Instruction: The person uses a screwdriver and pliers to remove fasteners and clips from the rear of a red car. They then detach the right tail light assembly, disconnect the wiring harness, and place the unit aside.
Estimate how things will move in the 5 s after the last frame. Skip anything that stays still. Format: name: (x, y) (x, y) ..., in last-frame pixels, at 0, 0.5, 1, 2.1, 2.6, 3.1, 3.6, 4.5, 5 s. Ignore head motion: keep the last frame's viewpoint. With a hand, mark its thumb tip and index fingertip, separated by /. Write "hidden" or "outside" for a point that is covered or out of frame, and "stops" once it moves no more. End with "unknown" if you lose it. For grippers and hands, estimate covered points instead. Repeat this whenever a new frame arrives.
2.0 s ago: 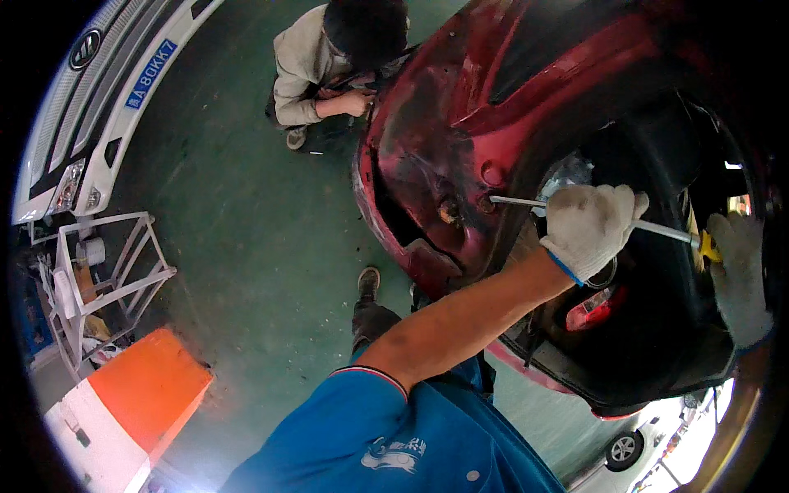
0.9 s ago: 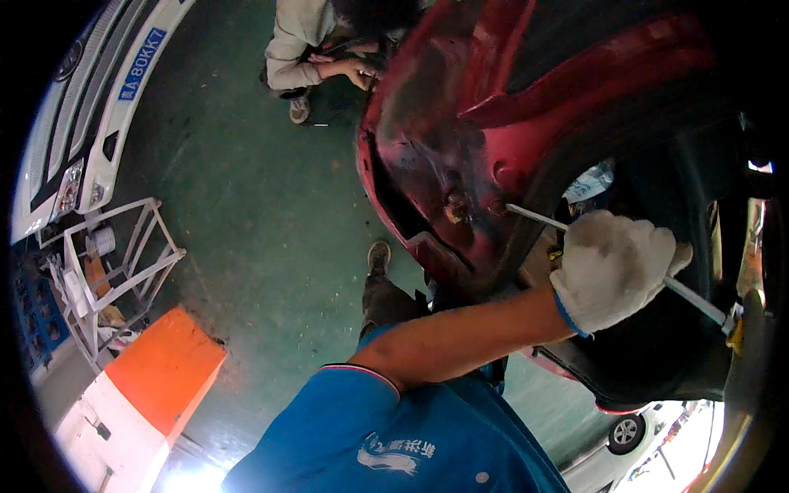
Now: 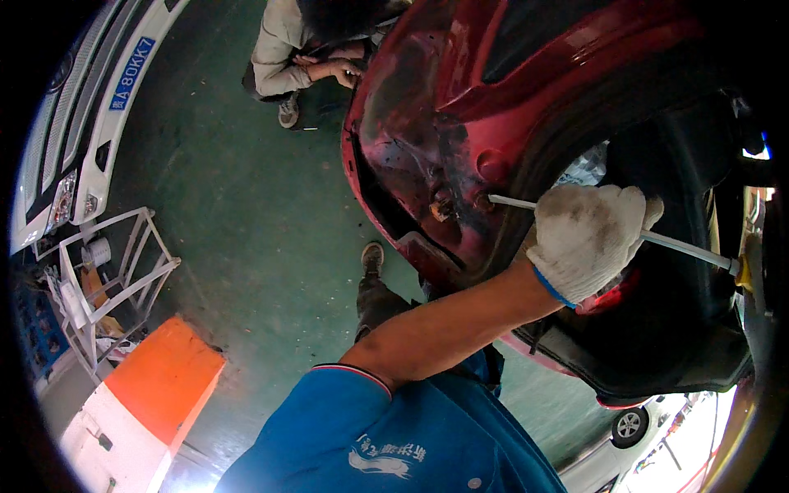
long yellow-handled screwdriver: (651, 237) (654, 225) (663, 241) (596, 358) (602, 350) (621, 312) (626, 302) (627, 300) (630, 297)
left hand: (646, 224)/(628, 219) (652, 204)/(620, 217) (657, 221)/(622, 231) (606, 312)/(585, 301) (622, 305)/(596, 300) (638, 279)/(604, 280) (638, 269)/(615, 270) (631, 263)/(611, 269) (629, 256)/(610, 259)
right hand: (717, 308)/(719, 272) (720, 307)/(723, 272) (720, 334)/(724, 298) (626, 426)/(646, 391) (633, 433)/(661, 386) (676, 403)/(695, 359) (699, 367)/(705, 334) (694, 350)/(699, 335) (696, 331)/(704, 327)

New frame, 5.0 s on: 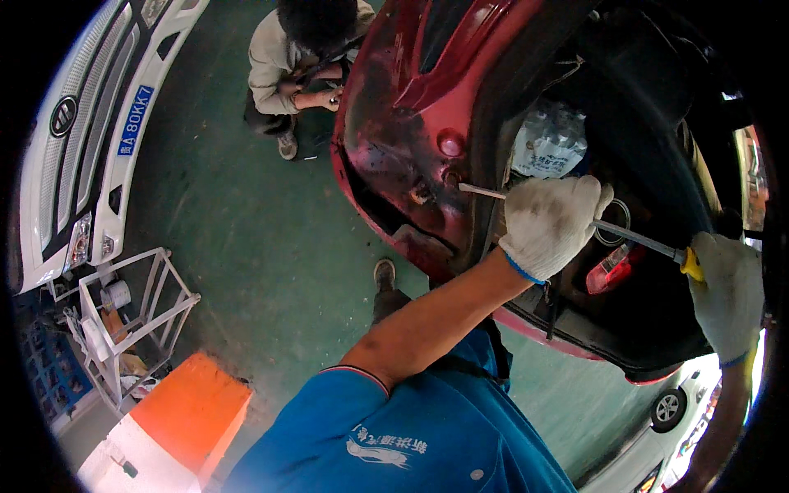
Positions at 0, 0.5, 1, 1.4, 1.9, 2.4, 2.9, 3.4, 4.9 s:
long yellow-handled screwdriver: (607, 227) (604, 301) (548, 278) (553, 265) (533, 226) stops
left hand: (606, 201)/(588, 207) (592, 296)/(581, 281) (448, 187)/(436, 165) (426, 183)/(412, 166) (391, 187)/(380, 167) (404, 192)/(387, 170) (429, 290)/(424, 271) (271, 357)/(270, 355) (251, 236)/(255, 237)
right hand: (701, 265)/(706, 255) (675, 367)/(686, 338) (542, 335)/(548, 335) (536, 297)/(548, 292) (521, 248)/(530, 240) (539, 259)/(545, 259) (529, 276)/(535, 269) (392, 283)/(401, 280) (283, 220)/(293, 217)

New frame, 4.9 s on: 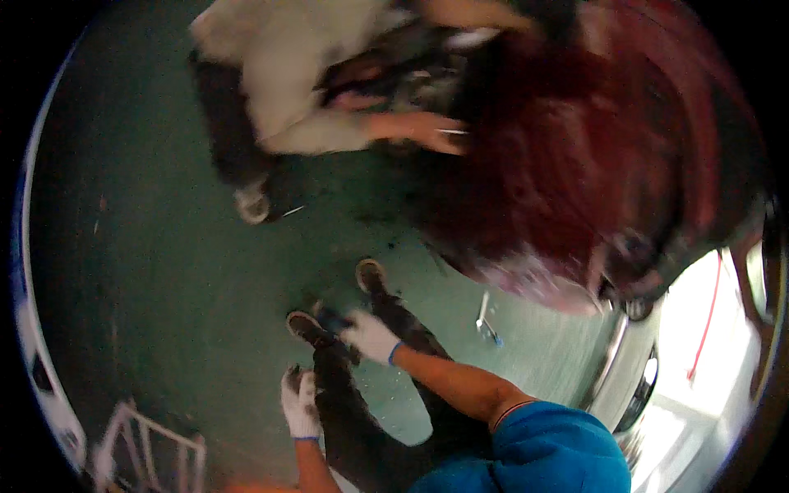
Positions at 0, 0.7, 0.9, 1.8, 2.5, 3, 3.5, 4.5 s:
blue-handled pliers: (333, 322) (580, 364) (616, 322) (618, 282) (608, 281) (602, 272) (604, 265) (619, 269)
left hand: (311, 379)/(305, 373) (593, 365)/(575, 336) (623, 337)/(612, 313) (623, 290)/(621, 277) (628, 296)/(628, 267) (622, 289)/(624, 260) (617, 283)/(634, 245) (621, 285)/(636, 255)
right hand: (348, 333)/(351, 320) (573, 387)/(559, 387) (602, 359)/(591, 357) (613, 306)/(599, 300) (590, 315)/(578, 299) (573, 304)/(570, 279) (584, 268)/(575, 256) (617, 296)/(604, 255)

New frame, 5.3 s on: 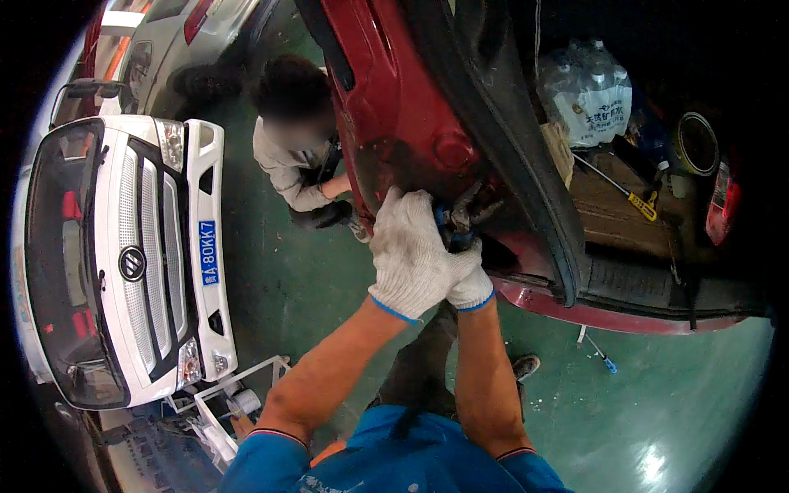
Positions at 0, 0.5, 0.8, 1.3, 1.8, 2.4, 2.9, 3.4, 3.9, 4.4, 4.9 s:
blue-handled pliers: (455, 223) (451, 232) (466, 243) (480, 244) (507, 265) (475, 247) (485, 253) (471, 240) (492, 257) (471, 243) (499, 290)
left hand: (465, 241)/(428, 204) (461, 248)/(428, 216) (475, 259)/(437, 218) (480, 261)/(440, 213) (518, 276)/(465, 237) (471, 261)/(429, 204) (500, 265)/(453, 235) (468, 259)/(427, 204) (509, 267)/(460, 243) (475, 263)/(432, 213) (526, 303)/(466, 247)
right hand: (425, 254)/(423, 225) (420, 259)/(417, 231) (440, 274)/(437, 245) (450, 267)/(447, 239) (496, 294)/(490, 262) (442, 271)/(437, 243) (475, 292)/(466, 259) (440, 274)/(435, 245) (486, 299)/(477, 263) (441, 279)/(437, 247) (492, 359)/(483, 304)

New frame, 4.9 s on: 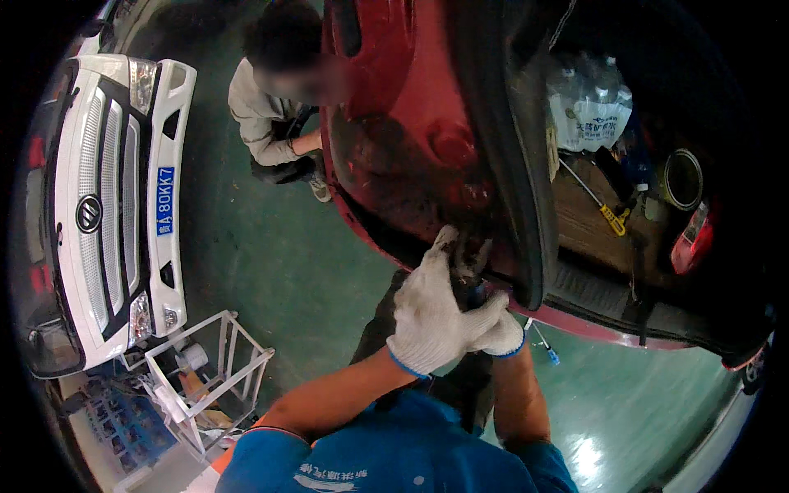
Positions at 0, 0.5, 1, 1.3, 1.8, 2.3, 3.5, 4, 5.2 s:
blue-handled pliers: (466, 281) (461, 343) (411, 382) (369, 364) (359, 361) (449, 389) (490, 374) (511, 402) (543, 333)
left hand: (492, 300)/(440, 234) (439, 325)/(448, 302) (386, 346)/(414, 335) (347, 327)/(379, 320) (341, 301)/(364, 304) (486, 245)/(460, 181) (391, 343)/(387, 337) (361, 324)/(357, 312) (546, 343)/(545, 335)
right hand: (449, 346)/(446, 290) (449, 399)/(424, 366) (419, 430)/(389, 388) (378, 423)/(346, 381) (360, 412)/(354, 385) (424, 428)/(425, 389) (476, 404)/(477, 382) (495, 413)/(496, 410) (534, 394)/(546, 362)

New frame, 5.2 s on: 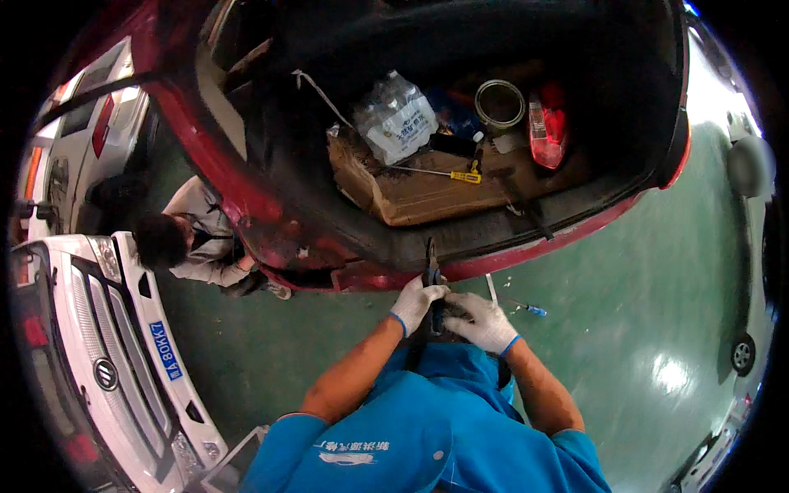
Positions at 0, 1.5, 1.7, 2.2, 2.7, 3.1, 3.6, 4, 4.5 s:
long yellow-handled screwdriver: (438, 173) (438, 173) (442, 193) (443, 213) (464, 242) (459, 294) (350, 391) (368, 416) (434, 428)
blue-handled pliers: (433, 281) (429, 271) (415, 259) (428, 227) (442, 238) (425, 277) (346, 372) (371, 416) (424, 400)
hammer: (525, 201) (525, 201) (525, 201) (525, 201) (525, 201) (525, 197) (538, 323) (528, 407) (551, 406)
dark flat metal chisel: hidden hidden (401, 184) (408, 224) (418, 239) (403, 280) (350, 367) (374, 409) (431, 392)
left hand: (444, 287)/(445, 284) (439, 271)/(438, 271) (428, 254)/(427, 259) (441, 234)/(439, 233) (450, 253)/(451, 246) (435, 293)/(437, 276) (349, 383)/(343, 372) (377, 421)/(370, 418) (430, 413)/(420, 400)
right hand: (450, 324)/(451, 299) (418, 195)/(418, 193) (420, 198)/(420, 194) (447, 266)/(448, 243) (539, 234)/(547, 219) (532, 221)/(539, 212) (531, 351)/(535, 345) (516, 425)/(521, 426) (544, 418)/(544, 419)

